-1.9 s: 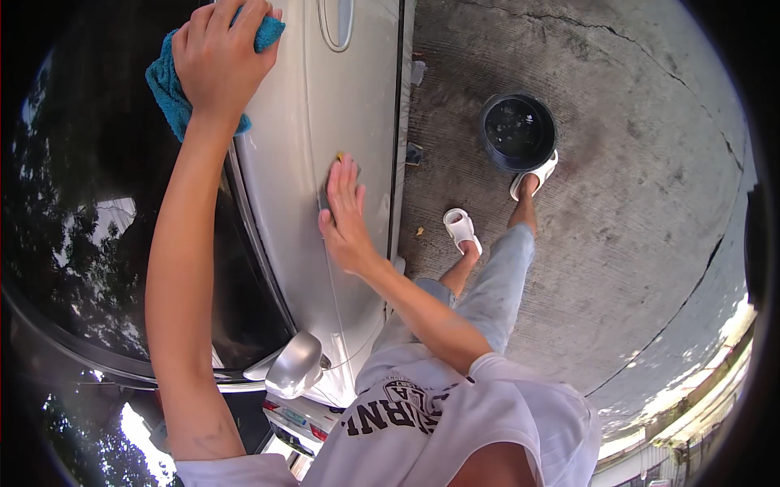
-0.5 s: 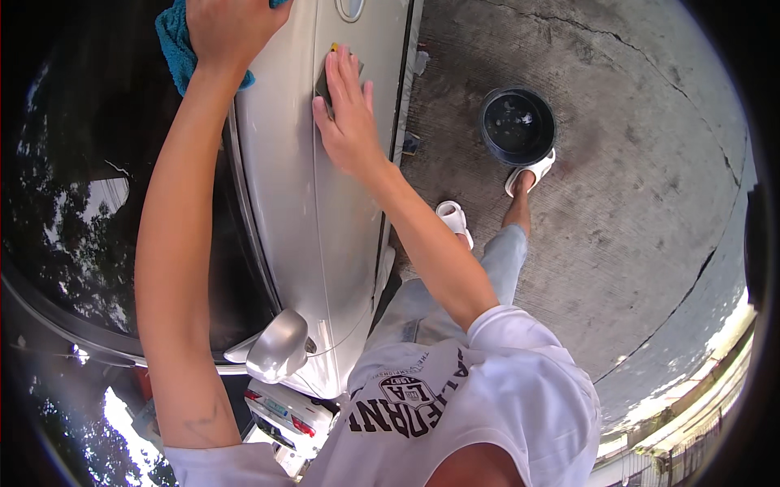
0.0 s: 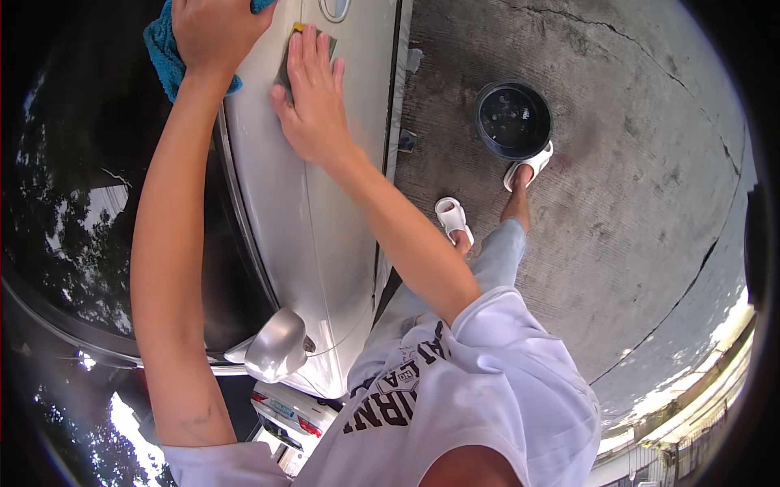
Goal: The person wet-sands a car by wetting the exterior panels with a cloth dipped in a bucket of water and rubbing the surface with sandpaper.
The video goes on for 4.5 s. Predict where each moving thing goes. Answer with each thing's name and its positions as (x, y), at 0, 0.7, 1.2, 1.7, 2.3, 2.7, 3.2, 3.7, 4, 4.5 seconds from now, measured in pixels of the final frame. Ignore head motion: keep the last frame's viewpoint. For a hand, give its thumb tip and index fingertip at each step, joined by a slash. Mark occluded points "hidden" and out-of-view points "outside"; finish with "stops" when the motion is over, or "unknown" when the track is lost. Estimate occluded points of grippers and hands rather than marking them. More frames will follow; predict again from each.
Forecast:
blue cloth: (171, 49) (170, 59) (164, 78) (170, 56) (157, 61) (154, 74) (162, 67) (165, 60) (165, 76) (176, 95)
gray sandpaper: (302, 58) (377, 150) (364, 89) (377, 169) (329, 236) (328, 204) (343, 133) (352, 59) (337, 46) outside
left hand: outside outside outside outside outside (238, 10)/(229, 7) (239, 14)/(231, 13) (234, 27)/(231, 23) (239, 41)/(235, 36) (250, 58)/(247, 54)
right hand: (269, 94)/(296, 37) (370, 137)/(381, 127) (352, 125)/(368, 108) (363, 166)/(379, 154) (308, 251)/(329, 218) (318, 222)/(323, 186) (327, 156)/(340, 122) (332, 80)/(351, 49) (312, 61)/(333, 38) outside

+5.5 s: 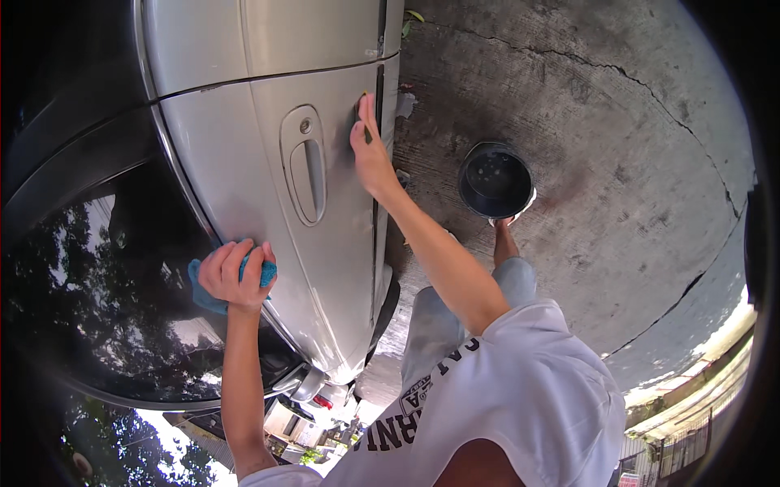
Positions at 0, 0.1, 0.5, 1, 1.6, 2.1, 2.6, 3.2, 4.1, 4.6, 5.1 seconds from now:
blue cloth: (222, 281) (221, 280) (220, 276) (218, 280) (396, 201) (510, 183) (474, 201) (214, 126) (329, 356) (351, 291) (358, 304)
gray sandpaper: (364, 122) (357, 170) (344, 182) (342, 91) (497, 215) (512, 227) (502, 226) (571, 235) (555, 308) (551, 317) (568, 311)
left hand: (261, 242)/(260, 249) (260, 239)/(258, 246) (263, 239)/(260, 245) (263, 238)/(260, 244) (462, 185)/(453, 181) (500, 190)/(500, 170) (459, 223)/(454, 203) (221, 129)/(208, 98) (337, 355)/(331, 353) (363, 294)/(359, 286) (376, 308)/(371, 302)
right hand: (357, 118)/(369, 97) (349, 151)/(363, 122) (326, 202)/(335, 157) (321, 133)/(343, 83) (497, 218)/(499, 212) (517, 230)/(523, 224) (506, 227)/(510, 218) (572, 237)/(584, 221) (555, 309)/(563, 301) (553, 321)/(561, 313) (569, 309)/(581, 308)

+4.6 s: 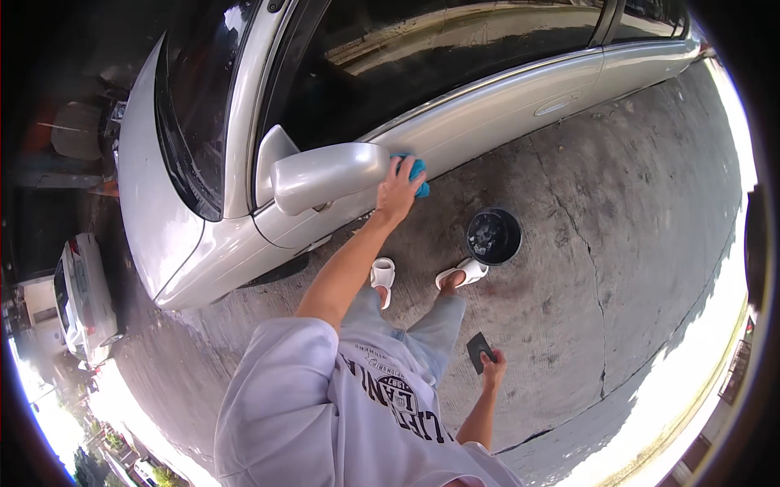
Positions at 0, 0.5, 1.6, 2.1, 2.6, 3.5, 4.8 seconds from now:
blue cloth: (412, 174) (362, 202) (541, 127) (564, 61) (560, 60) (554, 56) (559, 66)
gray sandpaper: (480, 352) (511, 342) (538, 121) (542, 126) (489, 143) (490, 129) (501, 112)
left hand: (417, 185)/(426, 176) (373, 220)/(372, 212) (539, 133)/(545, 124) (564, 71)/(574, 69) (556, 64)/(571, 67) (555, 64)/(564, 62) (555, 71)/(572, 75)
right hand: (482, 354)/(490, 352) (514, 339)/(522, 343) (531, 116)/(544, 124) (533, 119)/(540, 125) (486, 135)/(492, 141) (479, 124)/(495, 124) (475, 103)/(506, 105)

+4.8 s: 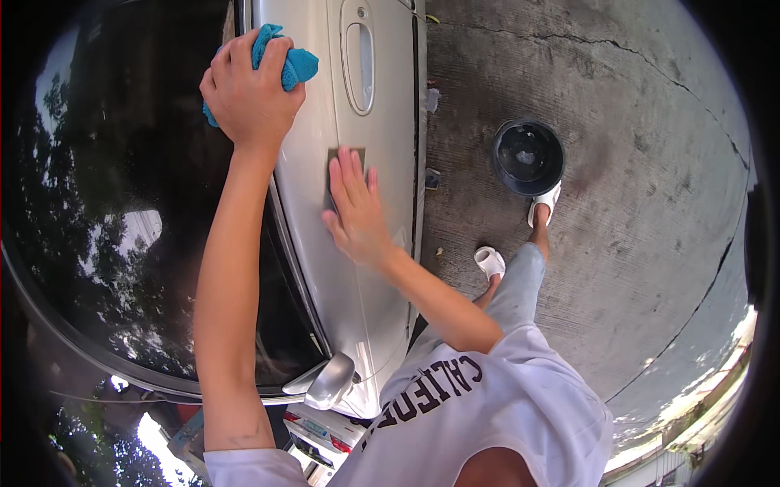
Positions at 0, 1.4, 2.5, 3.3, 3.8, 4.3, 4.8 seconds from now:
blue cloth: (274, 66) (252, 153) (255, 141) (254, 143) (254, 139) (257, 131) (251, 134)
gray sandpaper: (345, 174) (355, 82) (379, 85) (373, 118) (370, 145) (394, 55) (368, 58)
left hand: (287, 65)/(289, 44) (279, 135)/(259, 136) (278, 127)/(262, 127) (275, 132)/(258, 130) (277, 128)/(261, 126) (283, 119)/(266, 117) (276, 120)/(260, 119)
right hand: (321, 216)/(335, 165) (338, 78)/(363, 61) (359, 100)/(381, 75) (357, 138)/(372, 108) (351, 169)/(366, 133) (378, 45)/(395, 35) (357, 50)/(375, 48)

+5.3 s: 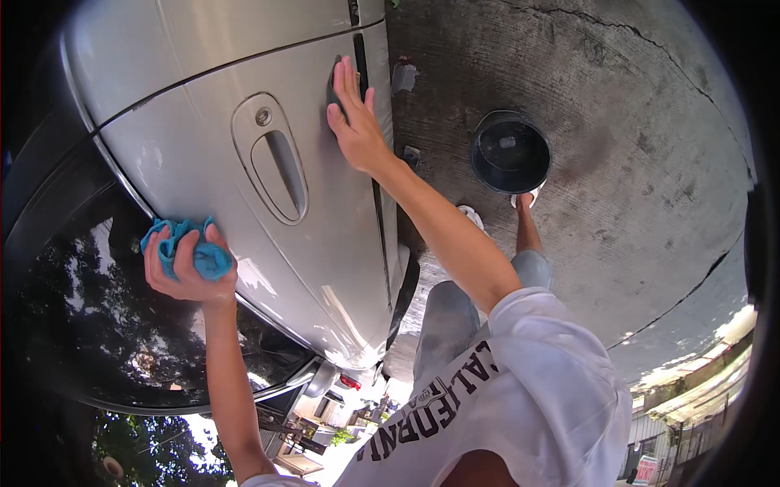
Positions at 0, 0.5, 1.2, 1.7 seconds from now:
gray sandpaper: (341, 82) (351, 103) (314, 118) (348, 146)
right hand: (323, 110)/(340, 64) (331, 127)/(347, 84) (300, 169)/(308, 103) (334, 162)/(351, 121)

